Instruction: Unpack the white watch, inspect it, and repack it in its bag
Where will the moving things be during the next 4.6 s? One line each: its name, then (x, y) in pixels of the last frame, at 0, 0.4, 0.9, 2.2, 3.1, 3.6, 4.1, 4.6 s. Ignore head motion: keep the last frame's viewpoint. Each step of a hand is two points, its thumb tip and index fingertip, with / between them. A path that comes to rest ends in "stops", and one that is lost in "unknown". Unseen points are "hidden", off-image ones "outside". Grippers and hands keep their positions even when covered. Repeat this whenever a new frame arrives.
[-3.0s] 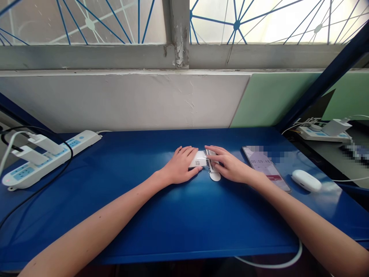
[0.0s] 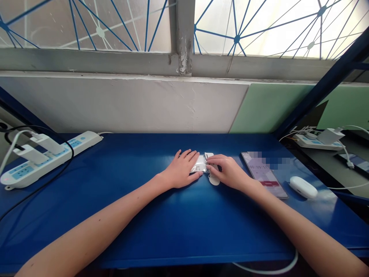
clear plastic bag with white header card: (204, 164) (202, 164) (202, 164) (203, 162) (210, 164) (209, 171) (208, 169) (207, 169)
left hand: (203, 173)/(201, 155) (202, 173)/(201, 155) (203, 172)/(202, 155) (202, 170)/(201, 154) (193, 160)/(197, 144) (201, 172)/(206, 157) (207, 177)/(204, 157) (203, 185)/(198, 152)
right hand: (209, 166)/(205, 168) (206, 173)/(202, 161) (201, 189)/(200, 158) (216, 159)/(210, 149) (226, 149)/(222, 149) (217, 156)/(212, 155) (213, 178)/(209, 158) (217, 186)/(214, 153)

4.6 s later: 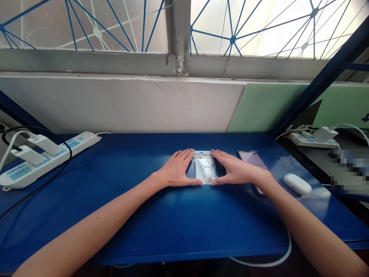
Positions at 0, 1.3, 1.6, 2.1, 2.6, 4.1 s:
left hand: (201, 183)/(196, 152) (201, 182)/(200, 155) (201, 182)/(196, 149) (201, 180)/(196, 150) (201, 180)/(198, 152) (196, 171)/(200, 155)
right hand: (214, 185)/(211, 153) (212, 182)/(207, 155) (212, 182)/(213, 152) (212, 181)/(210, 151) (211, 181)/(210, 151) (211, 173)/(208, 155)

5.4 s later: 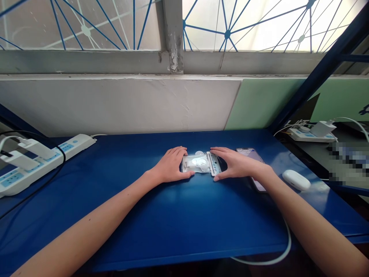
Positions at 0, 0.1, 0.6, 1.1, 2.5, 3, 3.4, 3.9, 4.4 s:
left hand: (195, 174)/(190, 158) (195, 174)/(189, 158) (195, 174)/(190, 157) (195, 174)/(193, 155) (196, 175)/(200, 160) (197, 171)/(197, 155) stops
right hand: (216, 182)/(209, 151) (216, 181)/(210, 151) (216, 180)/(211, 151) (215, 178)/(210, 151) (208, 157)/(204, 155) (206, 178)/(203, 152) (205, 175)/(204, 152) (206, 166)/(203, 153) (208, 165)/(202, 155)

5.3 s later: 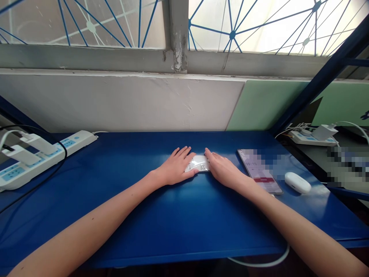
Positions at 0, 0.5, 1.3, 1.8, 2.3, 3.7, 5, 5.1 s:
right hand: (213, 163)/(205, 150) (214, 160)/(208, 160) (209, 167)/(205, 159) (208, 165)/(203, 159) (207, 166)/(203, 164) (215, 164)/(210, 163) (211, 170)/(207, 158) (210, 170)/(205, 158)

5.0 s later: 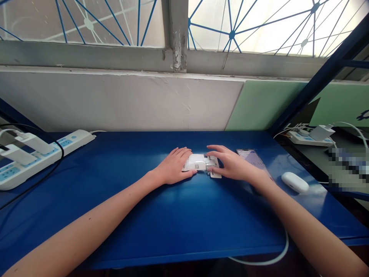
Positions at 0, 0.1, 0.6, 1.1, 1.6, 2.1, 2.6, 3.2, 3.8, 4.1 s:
white watch: (209, 162) (209, 162) (211, 161) (213, 161) (212, 162) (216, 161) (216, 159) (218, 154) (223, 150) (230, 145)
right hand: (211, 169)/(206, 157) (209, 170)/(205, 158) (212, 168)/(208, 159) (217, 168)/(212, 159) (211, 170)/(207, 158) (220, 167)/(217, 162) (215, 164)/(212, 159) (214, 158)/(217, 155) (222, 154)/(216, 154) (233, 137)/(221, 142)

